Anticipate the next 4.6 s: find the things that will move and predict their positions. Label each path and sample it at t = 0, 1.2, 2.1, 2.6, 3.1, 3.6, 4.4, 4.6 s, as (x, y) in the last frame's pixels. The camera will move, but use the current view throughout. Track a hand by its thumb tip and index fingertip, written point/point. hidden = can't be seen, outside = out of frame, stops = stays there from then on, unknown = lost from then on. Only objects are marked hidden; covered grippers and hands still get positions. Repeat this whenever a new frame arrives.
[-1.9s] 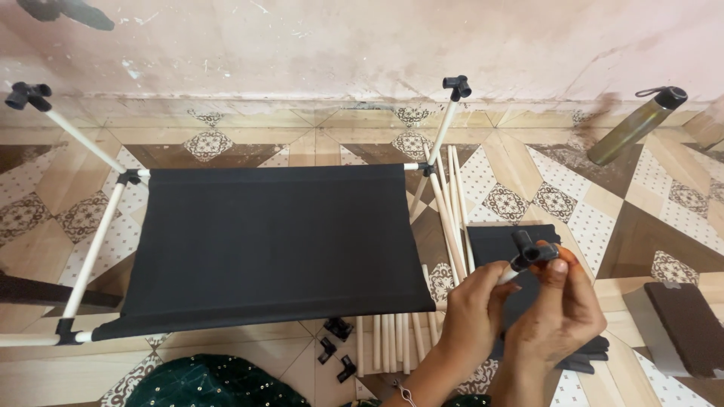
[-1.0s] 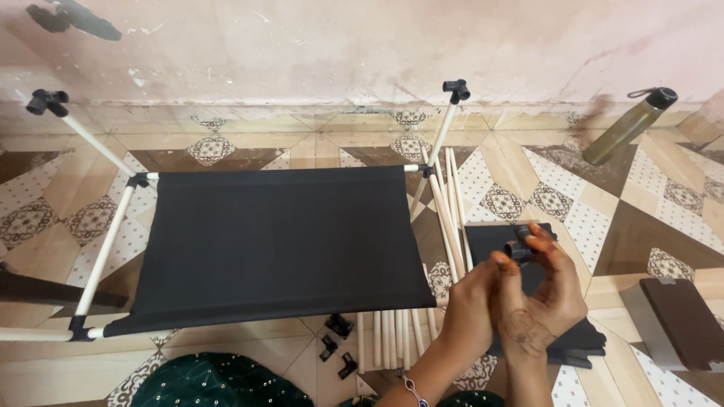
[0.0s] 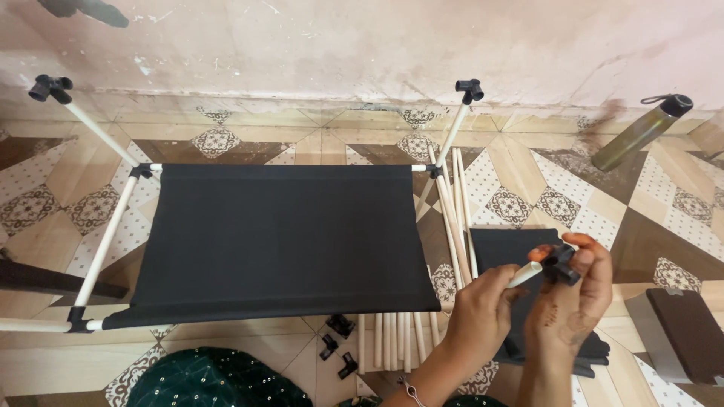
black plastic corner connector: (559, 263) (329, 339) hidden hidden hidden hidden hidden hidden
black plastic corner connector: hidden outside outside outside outside (12, 274) (25, 278) (33, 281)
white pipe rack with black fabric shelf: (283, 242) (283, 242) (283, 242) (283, 242) (291, 244) (297, 243) (298, 241) (295, 234)
left hand: (510, 290)/(518, 271) (316, 338)/(323, 330) (97, 364)/(94, 352) outside outside (5, 312)/(17, 295) (21, 313)/(19, 291) (33, 314)/(31, 289)
right hand: (594, 252)/(573, 244) (333, 356)/(339, 338) (286, 348)/(278, 336) (34, 338)/(20, 326) outside outside outside outside

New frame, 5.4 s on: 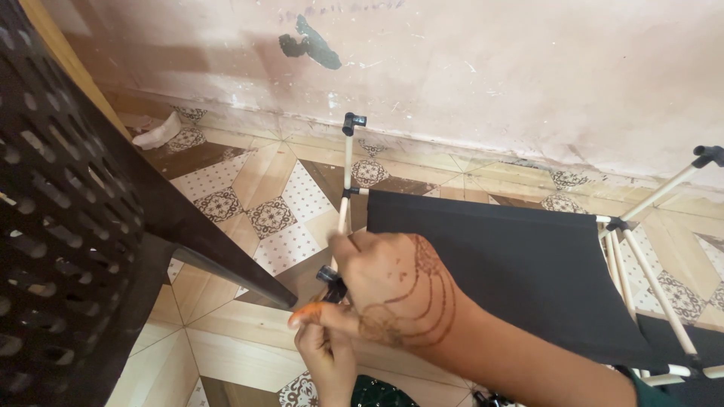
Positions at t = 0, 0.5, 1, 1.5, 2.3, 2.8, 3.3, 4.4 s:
black plastic corner connector: (331, 283) (335, 281) (338, 279) (341, 277) (328, 301) (336, 296) (343, 292) (336, 304)
left hand: (333, 310)/(342, 297) (345, 312)/(341, 296) (337, 310)/(335, 291) (338, 309)/(337, 291) (327, 309)/(326, 292) (329, 313)/(327, 289) (337, 310)/(336, 291) (330, 320)/(332, 299)
right hand: (318, 318)/(363, 275) (344, 314)/(356, 287) (361, 317)/(345, 315) (362, 307)/(343, 290) (357, 339)/(340, 324) (336, 318)/(322, 305) (348, 306)/(339, 268) (340, 327)/(328, 284)

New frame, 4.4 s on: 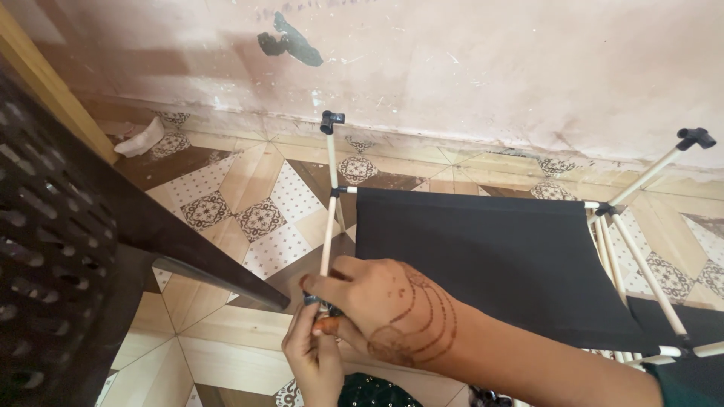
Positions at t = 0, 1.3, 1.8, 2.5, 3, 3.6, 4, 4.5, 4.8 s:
black plastic corner connector: (321, 305) (513, 396) outside hidden hidden hidden hidden hidden hidden
white plastic rod: hidden (526, 381) (526, 381) (526, 381) (525, 386) (529, 386) (547, 384) stops
pile of black plastic connectors: (490, 389) (490, 389) (490, 389) (510, 400) (498, 381) (497, 384) (492, 373) (501, 367) (497, 373)
left hand: (318, 321)/(319, 300) (334, 319)/(292, 291) (489, 367)/(494, 362) outside/(511, 358) outside/(521, 374) outside/(510, 364) outside/(512, 375) (518, 384)/(494, 343) (507, 367)/(480, 345)
right hand: (323, 329)/(309, 287) (525, 397)/(512, 393) outside/(527, 406) outside/(521, 404) outside outside outside outside outside

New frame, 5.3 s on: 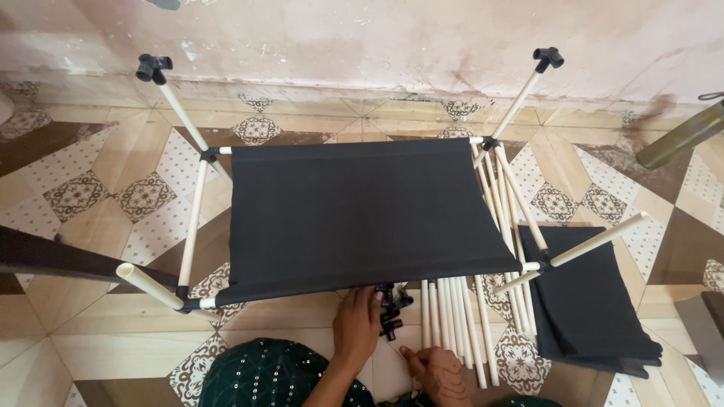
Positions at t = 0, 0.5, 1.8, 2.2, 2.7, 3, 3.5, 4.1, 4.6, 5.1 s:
black plastic corner connector: (153, 68) (153, 68) (153, 68) (153, 68) (153, 68) (153, 68) (142, 67) (167, 68) (148, 58) (139, 62)
left hand: (376, 296)/(372, 286) (379, 297)/(385, 304) (298, 294)/(335, 317) (229, 276)/(283, 331) (76, 69)/(106, 93) (156, 96)/(137, 81) (167, 95)/(172, 108) (168, 86)/(176, 83) (179, 95)/(192, 99) (176, 100)/(180, 114)
right hand: (404, 352)/(418, 375) (443, 315)/(435, 325) (475, 292)/(461, 310) (406, 318)/(404, 337) (268, 186)/(293, 195) (149, 69)/(165, 47) (108, 63)/(151, 65) (160, 66)/(144, 61) (149, 65)/(143, 41) (124, 74)/(144, 54)

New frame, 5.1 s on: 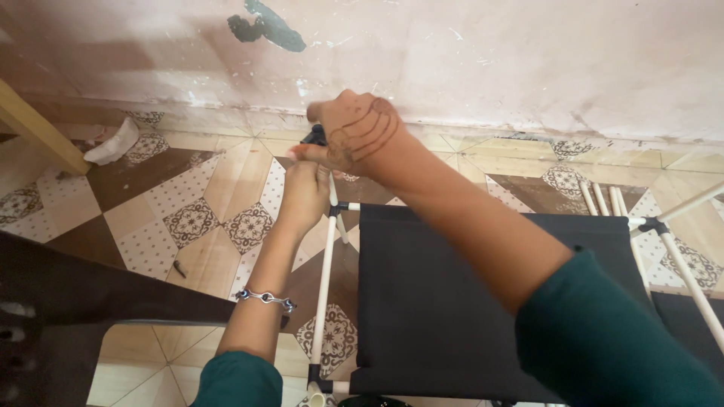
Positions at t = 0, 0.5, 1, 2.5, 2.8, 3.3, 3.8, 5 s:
black plastic corner connector: (316, 136) (302, 216) (288, 304) (314, 278) (261, 287) outside outside hidden
left hand: (327, 162)/(325, 174) (330, 166)/(333, 145) (325, 183)/(309, 157) (309, 284)/(312, 270) (259, 296)/(251, 277) outside outside (670, 395)/(697, 391)
right hand: (307, 152)/(325, 130) (338, 146)/(316, 130) (396, 237)/(389, 228) unknown

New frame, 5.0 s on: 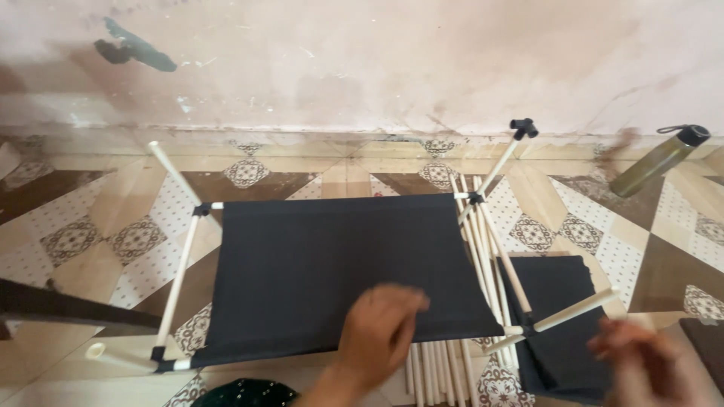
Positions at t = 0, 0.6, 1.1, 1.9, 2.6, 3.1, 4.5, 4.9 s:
black plastic corner connector: (523, 128) (514, 128) (524, 132) (520, 129) (472, 267) (436, 372) hidden hidden
left hand: (405, 317)/(416, 309) (512, 154)/(510, 144) (504, 162)/(511, 151) (516, 157)/(516, 156) (515, 161)/(504, 149) (414, 384)/(423, 372) (512, 361)/(517, 342) (553, 323)/(563, 315)
right hand: (624, 340)/(616, 343) (517, 132)/(517, 125) (531, 134)/(520, 121) (526, 143)/(519, 148) (567, 126)/(551, 131) (437, 385)/(427, 355) (555, 353)/(565, 338) (521, 343)/(527, 324)

